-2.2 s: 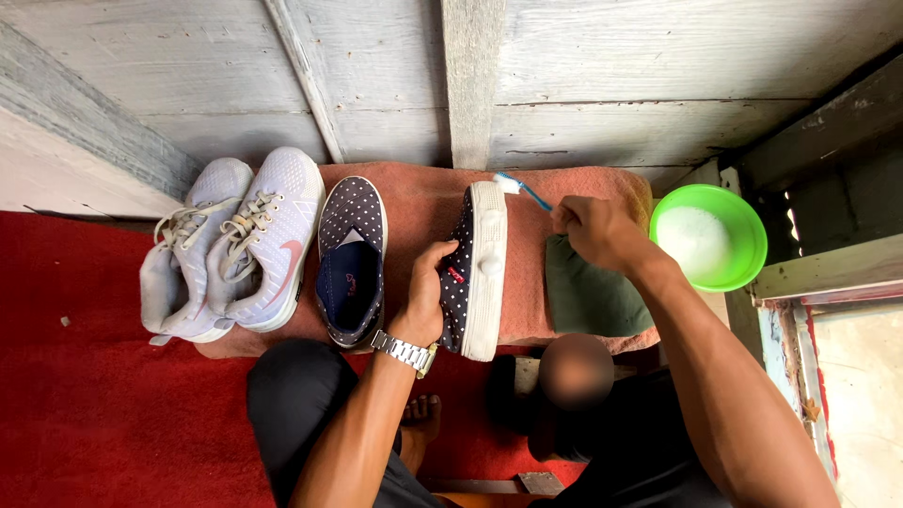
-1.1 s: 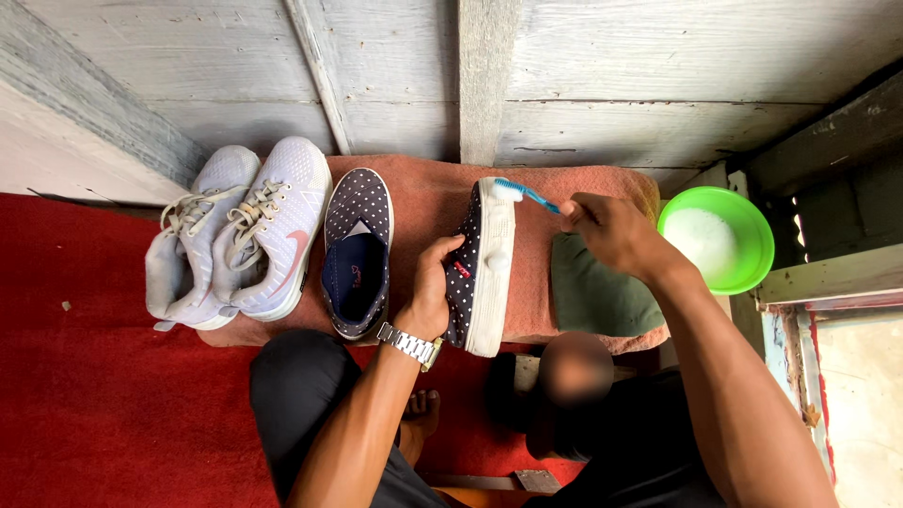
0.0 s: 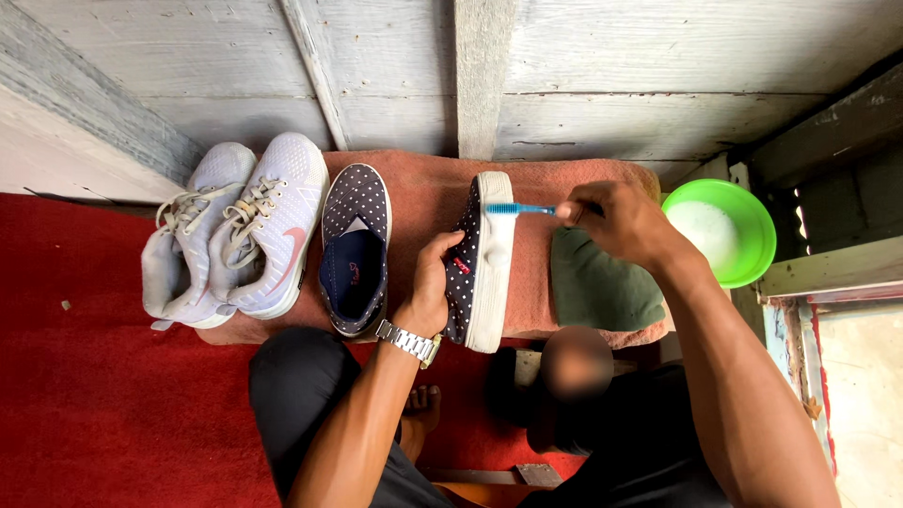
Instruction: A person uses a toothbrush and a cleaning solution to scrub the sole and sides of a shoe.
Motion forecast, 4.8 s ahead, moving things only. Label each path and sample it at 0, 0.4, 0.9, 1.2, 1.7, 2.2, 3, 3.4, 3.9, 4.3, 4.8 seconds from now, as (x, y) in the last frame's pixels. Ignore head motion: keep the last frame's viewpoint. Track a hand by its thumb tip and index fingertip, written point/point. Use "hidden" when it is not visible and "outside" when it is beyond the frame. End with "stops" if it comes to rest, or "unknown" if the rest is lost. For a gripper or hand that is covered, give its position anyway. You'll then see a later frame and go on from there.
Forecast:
blue toothbrush: (540, 210) (538, 219) (538, 200) (533, 204) (529, 199) (529, 186) (539, 185) (531, 209) (538, 204) (535, 221) (534, 223)
right hand: (564, 213)/(568, 226) (558, 223)/(561, 233) (562, 203)/(568, 220) (553, 207)/(554, 219) (549, 197)/(560, 220) (556, 186)/(559, 200) (566, 185)/(572, 204) (560, 208)/(561, 223) (573, 212)/(569, 220) (562, 221)/(560, 231) (562, 228)/(560, 235)

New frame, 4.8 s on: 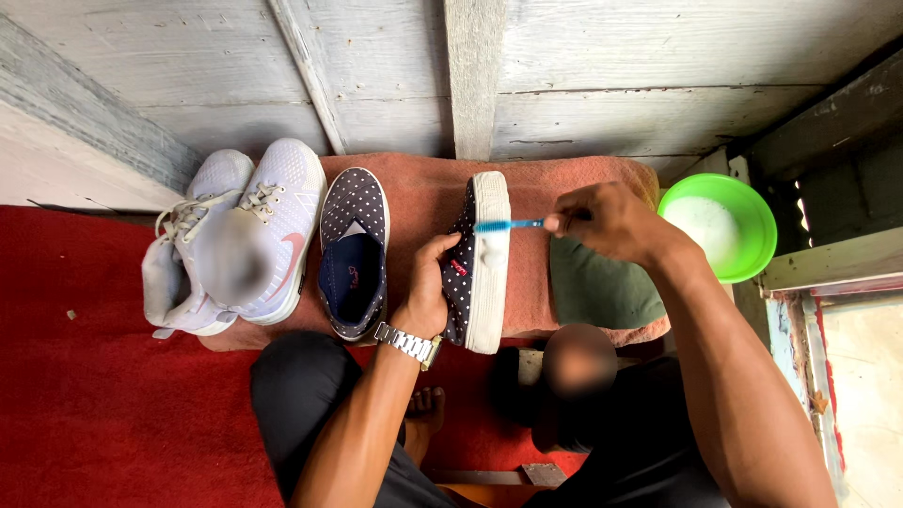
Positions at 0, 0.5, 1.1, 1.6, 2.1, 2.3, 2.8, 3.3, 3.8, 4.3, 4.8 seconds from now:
navy polka-dot slip-on shoe: (477, 262) (475, 261) (473, 255) (474, 252) (473, 247) (473, 247) (473, 246) stops
blue toothbrush: (531, 223) (536, 217) (536, 207) (527, 229) (537, 212) (532, 232) (530, 238) (530, 253) (528, 267) (525, 263) (530, 248)
left hand: (461, 242)/(466, 242) (463, 234)/(471, 244) (460, 227)/(469, 235) (457, 219)/(468, 224) (458, 213)/(470, 218) (460, 211)/(472, 218) (458, 211)/(470, 218) (458, 209)/(471, 215) (462, 205)/(472, 209) stops
right hand: (558, 227)/(557, 234) (562, 220)/(561, 228) (563, 213)/(562, 225) (552, 229)/(551, 237) (577, 218)/(581, 231) (564, 236)/(572, 249) (557, 245)/(562, 252) (550, 259)/(549, 262) (550, 266)/(549, 271) (548, 263)/(550, 269) (553, 253)/(552, 243)

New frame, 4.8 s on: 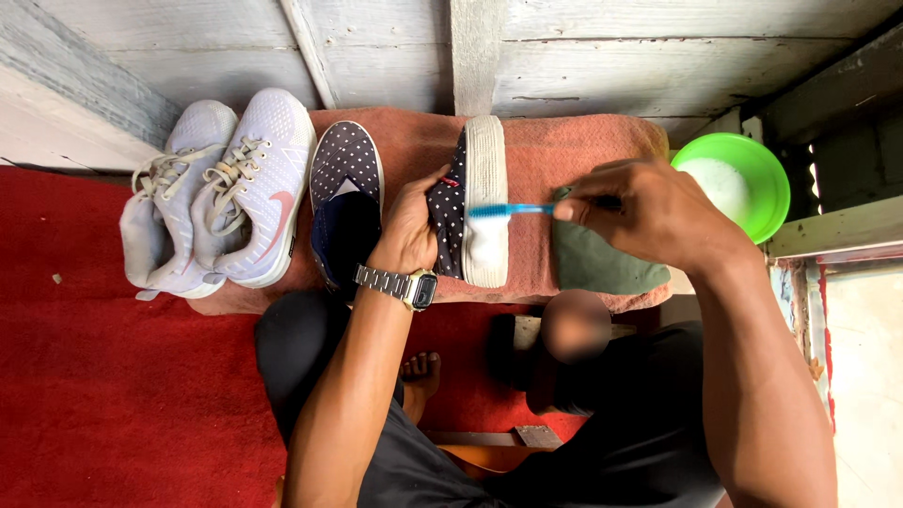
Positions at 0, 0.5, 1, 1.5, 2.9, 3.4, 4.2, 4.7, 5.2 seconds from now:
navy polka-dot slip-on shoe: (471, 202) (474, 206) (477, 206) (476, 208) (477, 205) (479, 208) (478, 221) stops
blue toothbrush: (535, 209) (535, 250) (546, 225) (538, 242) (543, 262) (548, 230) (545, 157) (548, 112) (555, 133)
left hand: (458, 166)/(469, 163) (461, 167)/(471, 165) (462, 170)/(472, 165) (460, 171)/(471, 166) (461, 170)/(474, 162) (461, 174)/(472, 169) (466, 198)/(474, 197) (459, 185)/(473, 193) (470, 186)/(475, 183)
right hand: (559, 213)/(557, 204) (554, 253)/(568, 247) (567, 229)/(571, 218) (559, 243)/(560, 232) (576, 266)/(577, 262) (580, 236)/(579, 241) (582, 163)/(576, 174) (575, 123)/(581, 138) (586, 129)/(587, 161)

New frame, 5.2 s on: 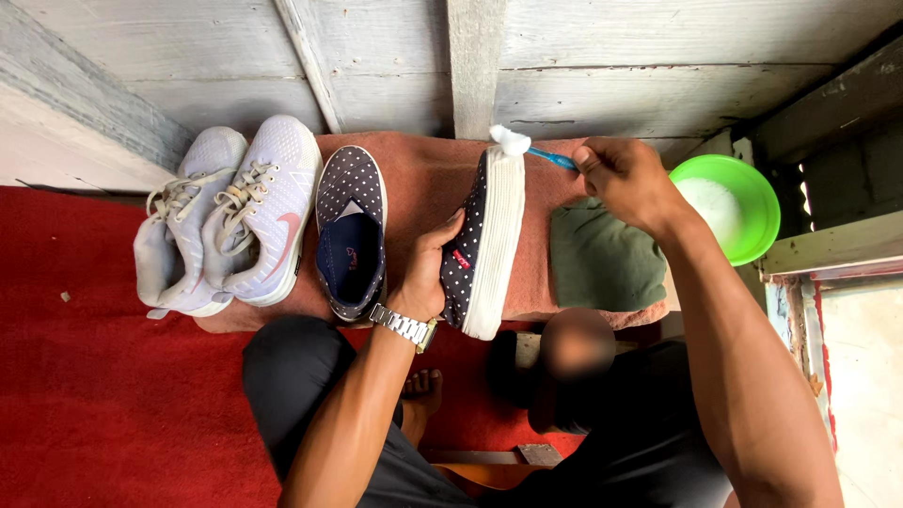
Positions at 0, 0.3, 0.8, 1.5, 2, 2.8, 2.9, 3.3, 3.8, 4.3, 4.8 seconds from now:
navy polka-dot slip-on shoe: (483, 244) (487, 245) (488, 246) (495, 249) (497, 247) (476, 232) (475, 234) (472, 228) (460, 216) stops
blue toothbrush: (552, 157) (566, 150) (561, 161) (582, 157) (578, 157) (549, 153) (543, 151) (527, 163) (532, 219) (553, 146) (522, 166)
left hand: (471, 207)/(476, 204) (475, 216)/(477, 209) (474, 213)/(479, 208) (477, 221)/(480, 217) (476, 227)/(486, 221) (452, 208)/(465, 212) (452, 209)/(465, 213) (446, 206)/(460, 209) (433, 195)/(445, 198) (434, 216)/(441, 212) (430, 214)/(436, 210)
right hand: (581, 153)/(583, 182) (592, 149)/(593, 181) (589, 162)/(602, 185) (610, 157)/(617, 183) (602, 150)/(634, 193) (575, 158)/(574, 188) (567, 153)/(567, 184) (551, 169)/(562, 194) (553, 220)/(558, 233) (584, 155)/(573, 189) (545, 183)/(535, 210)

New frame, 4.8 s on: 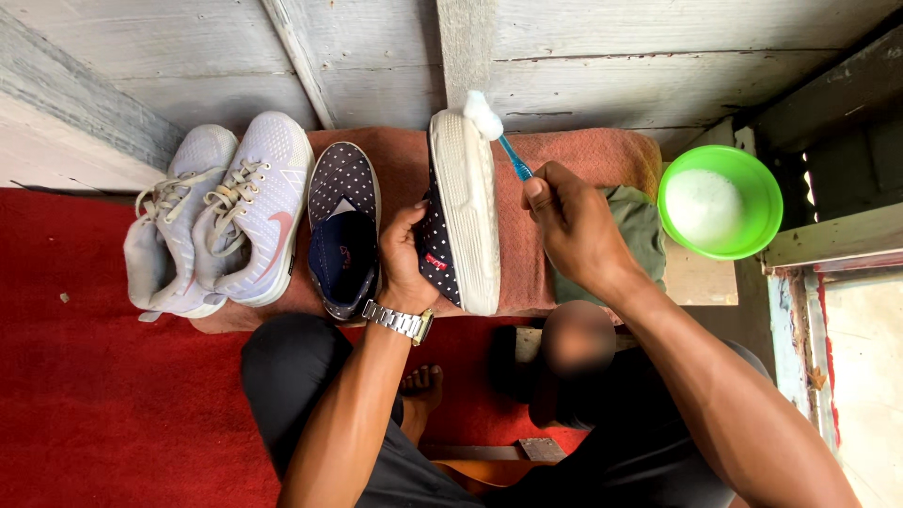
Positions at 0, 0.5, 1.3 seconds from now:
blue toothbrush: (515, 159) (502, 209) (554, 130)
left hand: (423, 210)/(429, 206) (408, 200)/(415, 194) (444, 209)/(454, 208)
right hand: (538, 177)/(529, 205) (533, 215)/(541, 232) (589, 136)/(580, 159)

